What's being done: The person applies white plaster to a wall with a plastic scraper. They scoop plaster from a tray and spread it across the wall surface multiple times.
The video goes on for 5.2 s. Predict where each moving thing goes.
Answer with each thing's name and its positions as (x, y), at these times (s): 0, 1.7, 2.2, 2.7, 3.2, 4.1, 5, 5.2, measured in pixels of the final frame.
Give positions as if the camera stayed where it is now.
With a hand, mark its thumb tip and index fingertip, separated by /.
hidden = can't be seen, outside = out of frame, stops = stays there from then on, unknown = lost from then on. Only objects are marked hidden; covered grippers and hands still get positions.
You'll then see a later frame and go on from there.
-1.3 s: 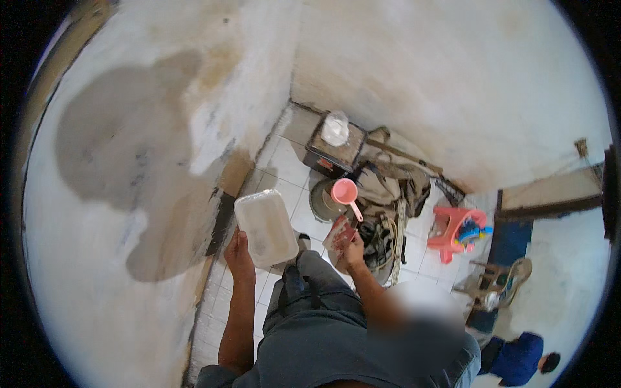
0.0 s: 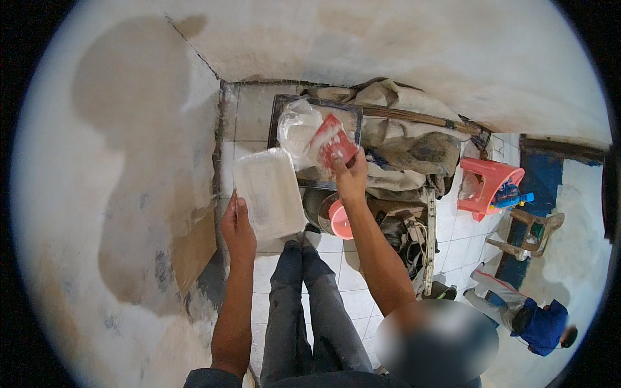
white rectangular plastic tray: (269, 195) (261, 166) (262, 170) (262, 170) (264, 172) (267, 175) (275, 173) (279, 173)
red plastic scraper: (332, 143) (321, 142) (317, 141) (311, 142) (311, 142) (333, 140) (350, 138) (342, 143)
left hand: (243, 200)/(241, 192) (237, 168)/(233, 161) (238, 171)/(234, 165) (239, 174)/(233, 168) (242, 175)/(237, 169) (245, 178)/(240, 172) (252, 176)/(246, 169) (256, 175)/(250, 167)
right hand: (336, 155)/(342, 148) (327, 139)/(331, 139) (322, 140)/(326, 139) (314, 141)/(318, 142) (313, 142)/(315, 141) (329, 141)/(329, 138) (353, 134)/(349, 129) (346, 138)/(342, 134)

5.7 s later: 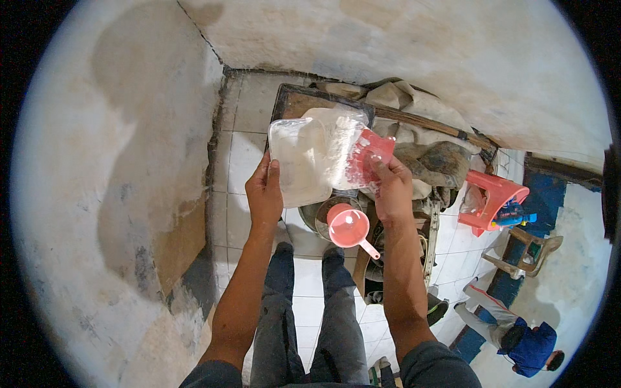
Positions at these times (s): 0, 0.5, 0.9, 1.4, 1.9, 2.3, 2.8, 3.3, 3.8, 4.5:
white rectangular plastic tray: (302, 162) (305, 165) (302, 168) (295, 166) (297, 158) (300, 159) (290, 151) stops
red plastic scraper: (365, 157) (334, 164) (332, 165) (327, 158) (321, 136) (321, 134) (306, 121) (306, 116) (307, 119) (309, 120)
pink plastic water dipper: (347, 226) (347, 226) (347, 226) (350, 227) (348, 229) (355, 238) (360, 190) (363, 172) stops
left hand: (276, 162)/(269, 150) (282, 164)/(278, 150) (278, 166)/(275, 156) (270, 167)/(267, 155) (282, 173)/(278, 158) (288, 176)/(281, 162) (281, 171)/(274, 157) (286, 169)/(277, 154) (290, 171)/(278, 156) (291, 172)/(279, 157)
right hand: (374, 158)/(366, 154) (335, 173)/(341, 177) (339, 170)/(343, 163) (357, 246)/(359, 237) (354, 241)/(362, 243) (359, 257)/(356, 258) (358, 224)/(353, 231) (357, 209)/(354, 210) stops

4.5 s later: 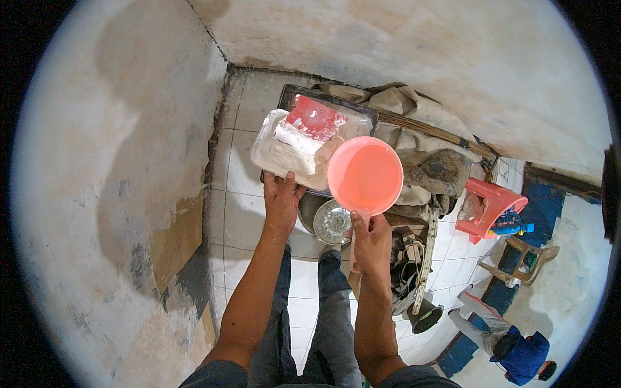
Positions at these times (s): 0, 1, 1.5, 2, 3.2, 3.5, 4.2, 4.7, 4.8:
white rectangular plastic tray: (296, 150) (298, 151) (298, 153) (297, 154) (291, 159) (291, 158) (294, 159) (304, 181) (302, 189)
red plastic scraper: (312, 120) (313, 122) (314, 124) (314, 126) (310, 131) (309, 131) (312, 130) (335, 145) (332, 157)
pink plastic water dipper: (365, 176) (365, 176) (368, 177) (383, 206) (346, 223) stops
left hand: (292, 172)/(280, 156) (293, 172)/(283, 157) (293, 174)/(282, 159) (289, 174)/(282, 161) (283, 180)/(274, 163) (283, 179)/(274, 163) (284, 180)/(274, 164) (292, 219)/(279, 190) (289, 230)/(275, 198)
right hand: (358, 212)/(356, 215) (358, 214)/(356, 215) (358, 215)/(356, 215) (376, 233)/(368, 234) (349, 238)/(350, 244) (348, 237)/(352, 243) (369, 233)/(378, 230) (356, 157)/(374, 133) (356, 171)/(378, 147)

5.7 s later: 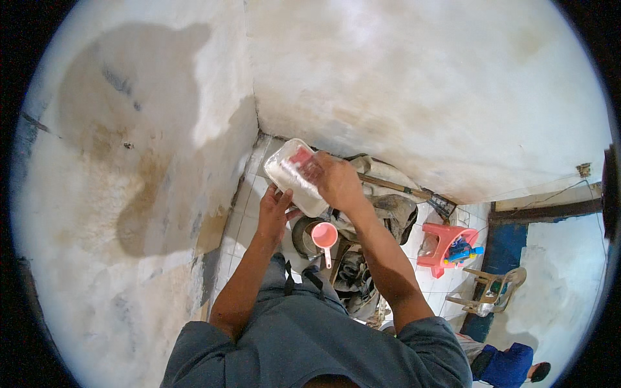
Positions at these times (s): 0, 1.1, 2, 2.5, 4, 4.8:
red plastic scraper: (305, 164) (323, 161) (314, 165) (323, 165) (298, 167) (289, 170)
right hand: (309, 172)/(316, 162) (335, 163)/(339, 159) (329, 172)/(334, 169) (332, 165)/(337, 161) (310, 174)/(314, 162) (301, 175)/(307, 166)

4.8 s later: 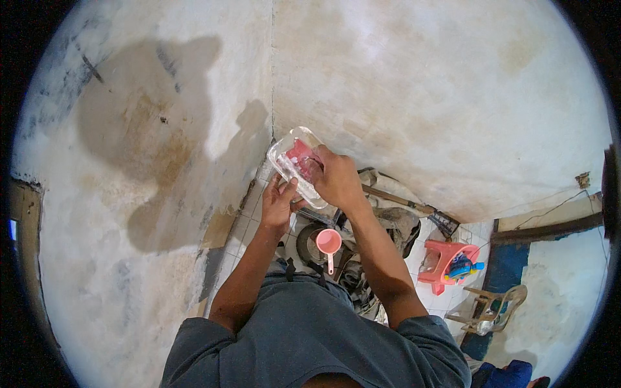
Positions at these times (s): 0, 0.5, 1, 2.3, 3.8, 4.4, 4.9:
white rectangular plastic tray: (302, 167) (295, 161) (282, 153) (263, 149) (247, 152) (251, 155) (273, 161)
red plastic scraper: (303, 160) (300, 146) (290, 136) (269, 129) (257, 136) (253, 137) (287, 142)
left hand: (296, 179)/(290, 169) (287, 171)/(283, 162) (270, 163)/(269, 155) (251, 161)/(251, 153) (235, 164)/(237, 155) (239, 166)/(240, 159) (260, 171)/(258, 162)
right hand: (313, 165)/(318, 158) (305, 151)/(315, 146) (298, 138)/(303, 136) (275, 130)/(282, 129) (267, 134)/(272, 132) (263, 141)/(270, 137) (301, 151)/(308, 149)

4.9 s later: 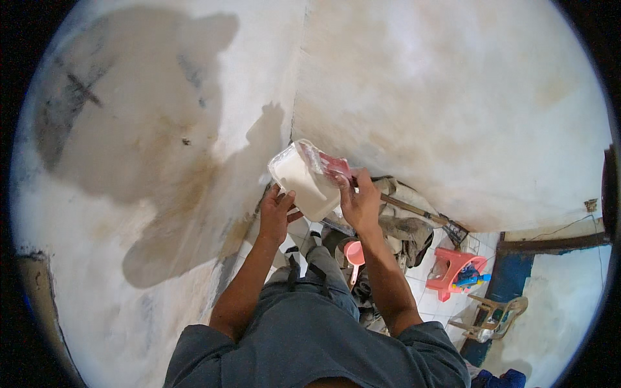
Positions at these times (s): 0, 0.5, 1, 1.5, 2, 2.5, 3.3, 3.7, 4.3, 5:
white rectangular plastic tray: (306, 180) (324, 183) (323, 190) (318, 190) (317, 188) (327, 196) (323, 191) (312, 183) (283, 194) (245, 253)
red plastic scraper: (327, 166) (356, 174) (362, 203) (352, 204) (358, 208) (351, 209) (343, 192) (329, 169) (278, 178) (238, 244)
left hand: (292, 192)/(288, 180) (314, 191)/(310, 184) (315, 196)/(311, 191) (311, 196)/(306, 191) (310, 196)/(306, 189) (322, 203)/(318, 196) (316, 199)/(311, 193) (306, 194)/(299, 187) (277, 209)/(268, 200) (235, 272)/(230, 254)
right hand: (342, 177)/(349, 174) (365, 183)/(365, 184) (367, 210)/(369, 208) (355, 212)/(360, 209) (361, 213)/(363, 211) (355, 215)/(356, 213) (343, 195)/(347, 198) (338, 169)/(338, 162) (284, 175)/(281, 171) (244, 240)/(235, 227)

